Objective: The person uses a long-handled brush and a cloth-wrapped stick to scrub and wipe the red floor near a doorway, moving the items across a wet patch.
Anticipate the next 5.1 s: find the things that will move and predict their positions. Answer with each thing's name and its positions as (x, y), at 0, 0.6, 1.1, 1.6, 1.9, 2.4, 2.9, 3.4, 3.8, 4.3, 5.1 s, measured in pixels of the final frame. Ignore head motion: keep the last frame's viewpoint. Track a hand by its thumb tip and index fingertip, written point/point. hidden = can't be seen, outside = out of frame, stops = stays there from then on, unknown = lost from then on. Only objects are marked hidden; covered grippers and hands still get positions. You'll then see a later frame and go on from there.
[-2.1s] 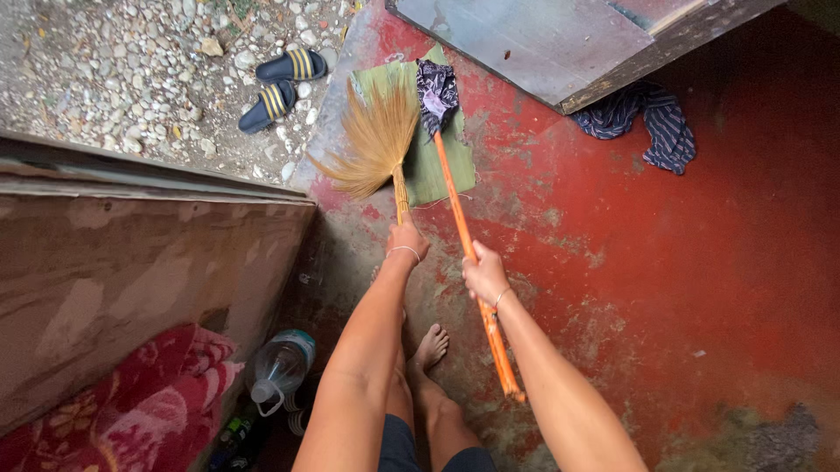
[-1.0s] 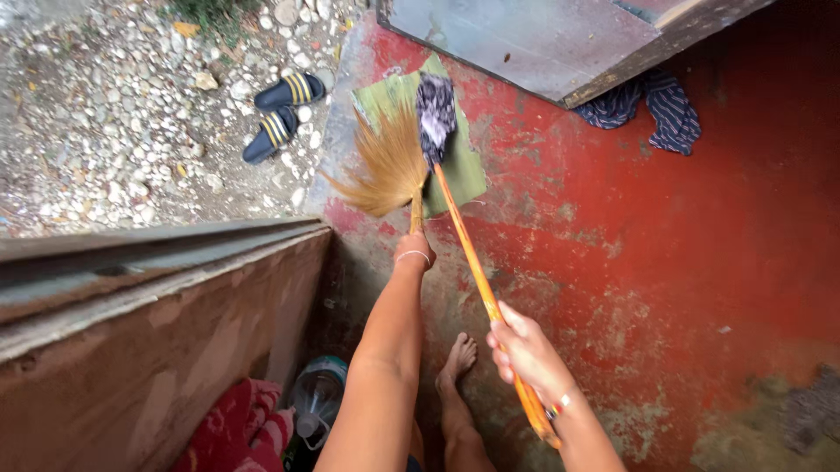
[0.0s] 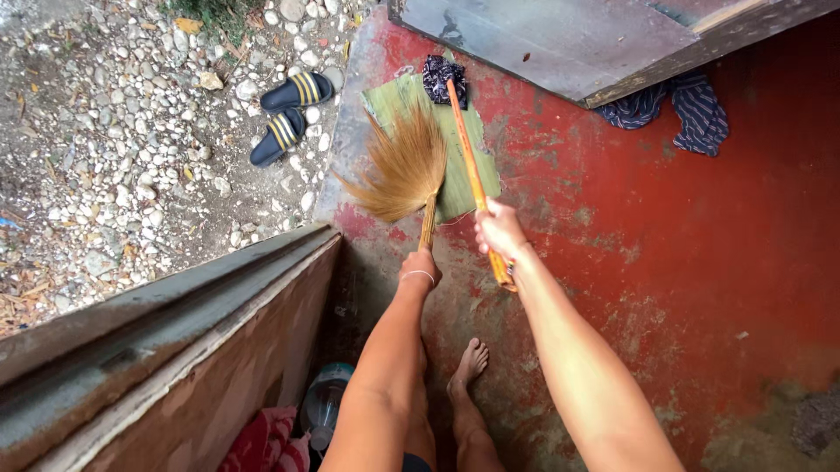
straw broom: (415, 178) (401, 179) (411, 179) (408, 173) (408, 175) (410, 177) (428, 189) (430, 190) (426, 189) (422, 184) (400, 196)
orange stick with cloth-wrapped end: (470, 164) (494, 286) (486, 283) (465, 216) (467, 178) (512, 275) (512, 292) (497, 243) (481, 201) (523, 243) (484, 263)
left hand: (431, 266)/(425, 250) (427, 252)/(414, 234) (433, 255)/(422, 240) (433, 255)/(426, 246) (430, 255)/(419, 245) (433, 261)/(420, 240) (454, 272)/(444, 255) (449, 271)/(440, 258) (440, 271)/(432, 258) (440, 273)/(427, 251) (432, 273)/(424, 263)
right hand: (479, 214)/(474, 208) (528, 401)/(533, 365) (502, 354)/(497, 328) (479, 284)/(482, 262) (477, 241)/(482, 221) (536, 373)/(540, 335) (530, 381)/(531, 349) (509, 308)/(514, 283) (487, 261)/(488, 248) (544, 329)/(537, 300) (507, 333)/(507, 308)

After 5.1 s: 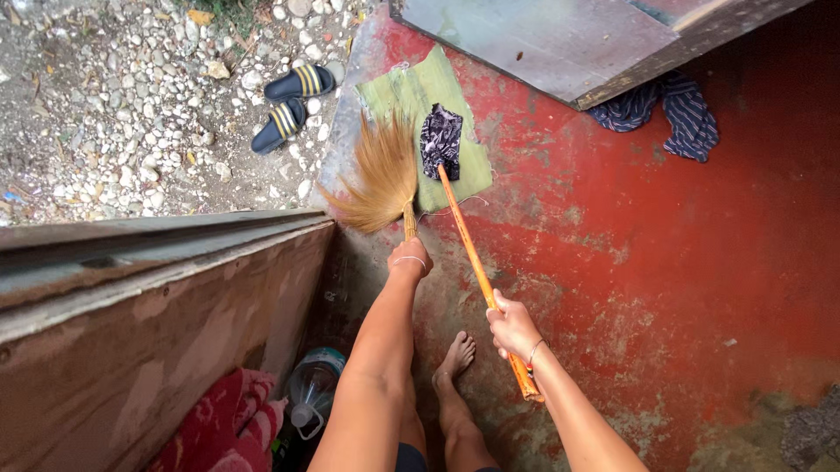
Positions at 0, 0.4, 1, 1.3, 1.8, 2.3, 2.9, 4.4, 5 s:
straw broom: (392, 184) (391, 185) (388, 180) (385, 184) (393, 185) (408, 186) (410, 205) (397, 235) (401, 227)
orange stick with cloth-wrapped end: (469, 245) (462, 220) (448, 159) (460, 182) (472, 205) (474, 247) (495, 259) (464, 279) (455, 242)
green sack mat: (424, 130) (424, 130) (424, 130) (424, 130) (424, 130) (424, 130) (427, 157) (427, 147) (427, 147)
left hand: (420, 258)/(414, 249) (424, 260)/(421, 253) (411, 264)/(405, 252) (401, 280)/(394, 259) (422, 250)/(413, 245) (420, 234)/(412, 223) (429, 298)/(419, 277) (425, 299)/(408, 278) (433, 281)/(431, 276)
right hand: (488, 311)/(490, 290) (476, 266)/(476, 252) (459, 208)/(463, 195) (477, 239)/(472, 231) (496, 284)/(501, 266) (479, 330)/(486, 310) (512, 344)/(522, 306) (491, 357)/(499, 321) (475, 307)/(480, 281)

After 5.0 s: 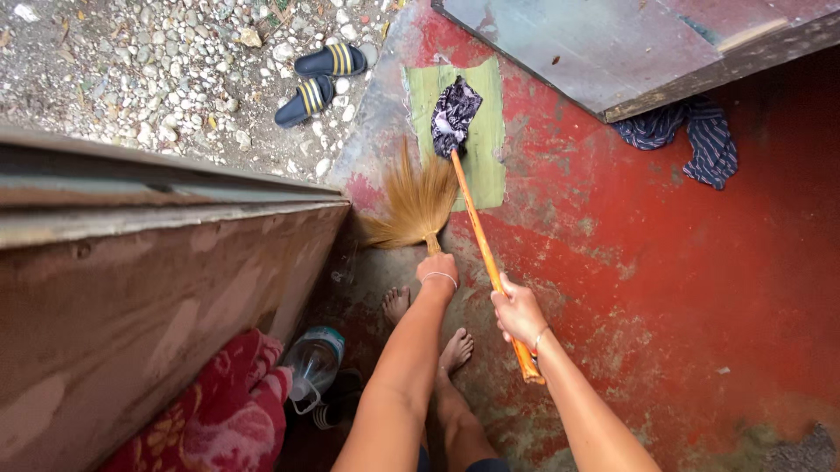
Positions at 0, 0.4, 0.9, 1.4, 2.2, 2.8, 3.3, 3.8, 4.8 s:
straw broom: (420, 210) (421, 208) (418, 205) (401, 179) (416, 112) (423, 116) (424, 121) (426, 118) (436, 142)
orange stick with cloth-wrapped end: (478, 228) (472, 191) (473, 157) (511, 247) (505, 249) (481, 219) (480, 188) (494, 189) (488, 223)
green sack mat: (457, 134) (457, 134) (453, 114) stops
left hand: (446, 268)/(444, 263) (430, 269)/(429, 260) (424, 275)/(418, 266) (398, 241)/(388, 240) (410, 199)/(406, 196) (416, 217)/(405, 200) (415, 228)/(407, 217) (416, 231)/(403, 202) (429, 242)/(419, 228)
right hand: (492, 295)/(498, 271) (482, 247)/(488, 229) (483, 210)/(485, 196) (530, 339)/(539, 301) (508, 332)/(522, 303) (491, 294)/(498, 271) (484, 245)/(485, 232) (501, 258)/(502, 252) (491, 291)/(499, 273)

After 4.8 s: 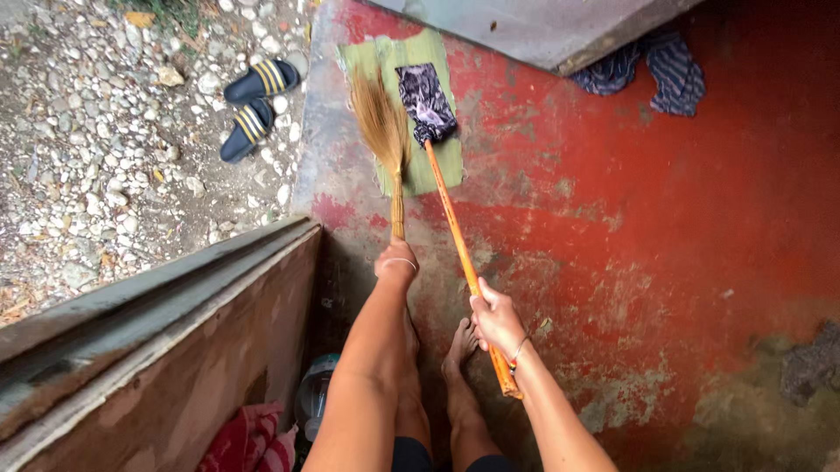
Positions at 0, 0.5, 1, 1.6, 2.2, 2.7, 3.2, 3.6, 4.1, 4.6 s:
straw broom: (390, 151) (390, 151) (393, 144) (397, 163) (397, 166) (396, 177) (401, 187) (402, 200) (395, 186) (393, 186)
orange stick with cloth-wrapped end: (457, 229) (454, 154) (491, 252) (470, 269) (466, 262) (462, 254) (471, 241) (502, 334) (472, 290) (456, 263)
left hand: (407, 254)/(394, 241) (406, 259)/(393, 244) (404, 255)/(391, 232) (416, 273)/(402, 253) (407, 274)/(398, 263) (405, 288)/(392, 264) (410, 290)/(396, 261) (416, 300)/(400, 276) (410, 278)/(403, 267) (392, 280)/(389, 269)
right hand: (472, 299)/(478, 276) (463, 209)/(462, 210) (517, 351)/(523, 315) (490, 352)/(488, 330) (481, 331)/(476, 318) (475, 314)/(468, 306) (480, 294)/(475, 284) (523, 426)/(528, 383) (491, 362)/(495, 332) (467, 305)/(463, 298)

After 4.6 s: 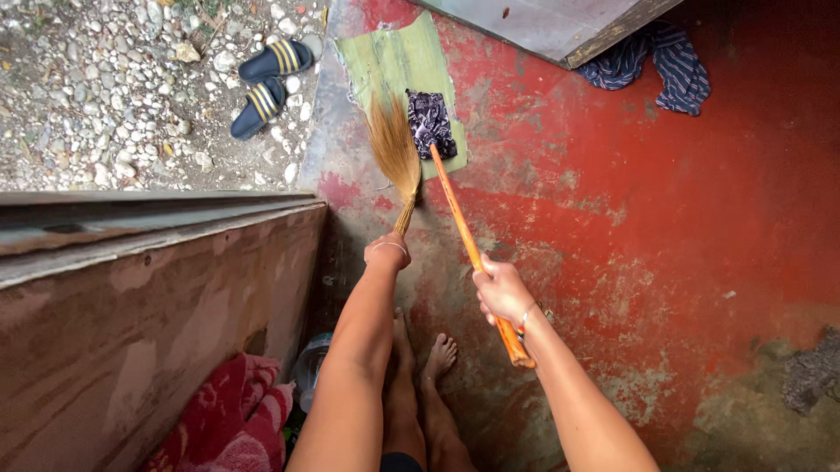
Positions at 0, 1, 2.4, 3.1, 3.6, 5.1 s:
straw broom: (402, 161) (396, 161) (376, 161) (377, 166) (362, 163) (379, 175)
orange stick with cloth-wrapped end: (463, 229) (442, 120) (451, 220) (426, 135) (450, 205) (435, 193)
left hand: (398, 254)/(395, 244) (393, 269)/(385, 248) (399, 253)/(395, 245) (397, 262)/(391, 252) (373, 264)/(360, 251) (406, 258)/(403, 249)
right hand: (473, 270)/(469, 267) (455, 168)/(454, 173) (475, 280)/(476, 266) (443, 184)/(443, 187) (485, 283)/(489, 249) (464, 251)/(467, 228)

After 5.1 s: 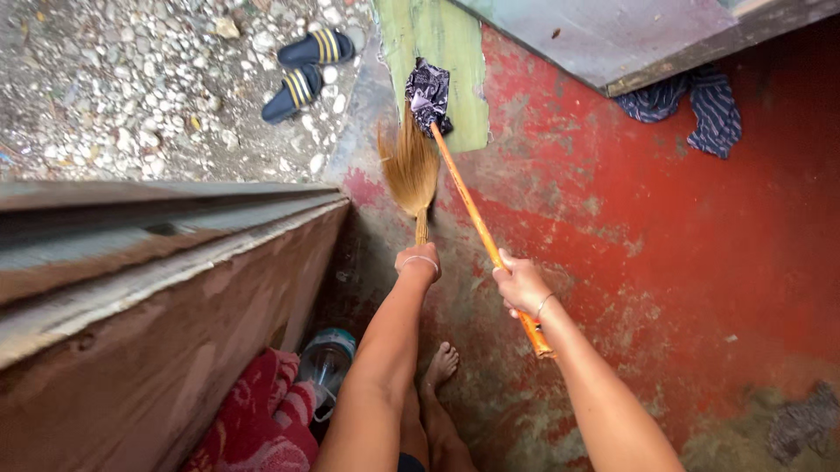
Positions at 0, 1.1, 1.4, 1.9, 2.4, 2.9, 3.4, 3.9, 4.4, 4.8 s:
straw broom: (412, 181) (394, 233) (397, 228) (408, 150) (415, 165) (405, 179) (399, 171) (398, 170) (390, 147) (396, 146)
orange stick with cloth-wrapped end: (471, 208) (451, 279) (485, 311) (510, 263) (500, 231) (482, 193) (468, 148) (480, 140) (528, 237) (487, 208)
left hand: (429, 268)/(426, 257) (401, 311)/(390, 303) (399, 315)/(388, 301) (398, 269)/(386, 248) (427, 243)/(425, 241) (430, 237)/(429, 232) (434, 227)/(434, 221) (420, 240)/(418, 234) (417, 220)/(409, 210) (432, 207)/(431, 199)
right hand: (494, 270)/(498, 246) (464, 345)/(460, 328) (504, 377)/(509, 337) (532, 349)/(540, 297) (521, 312)/(527, 277) (502, 250)/(504, 227) (485, 197)/(485, 184) (501, 194)/(502, 175) (552, 321)/(558, 288) (503, 267)/(504, 245)

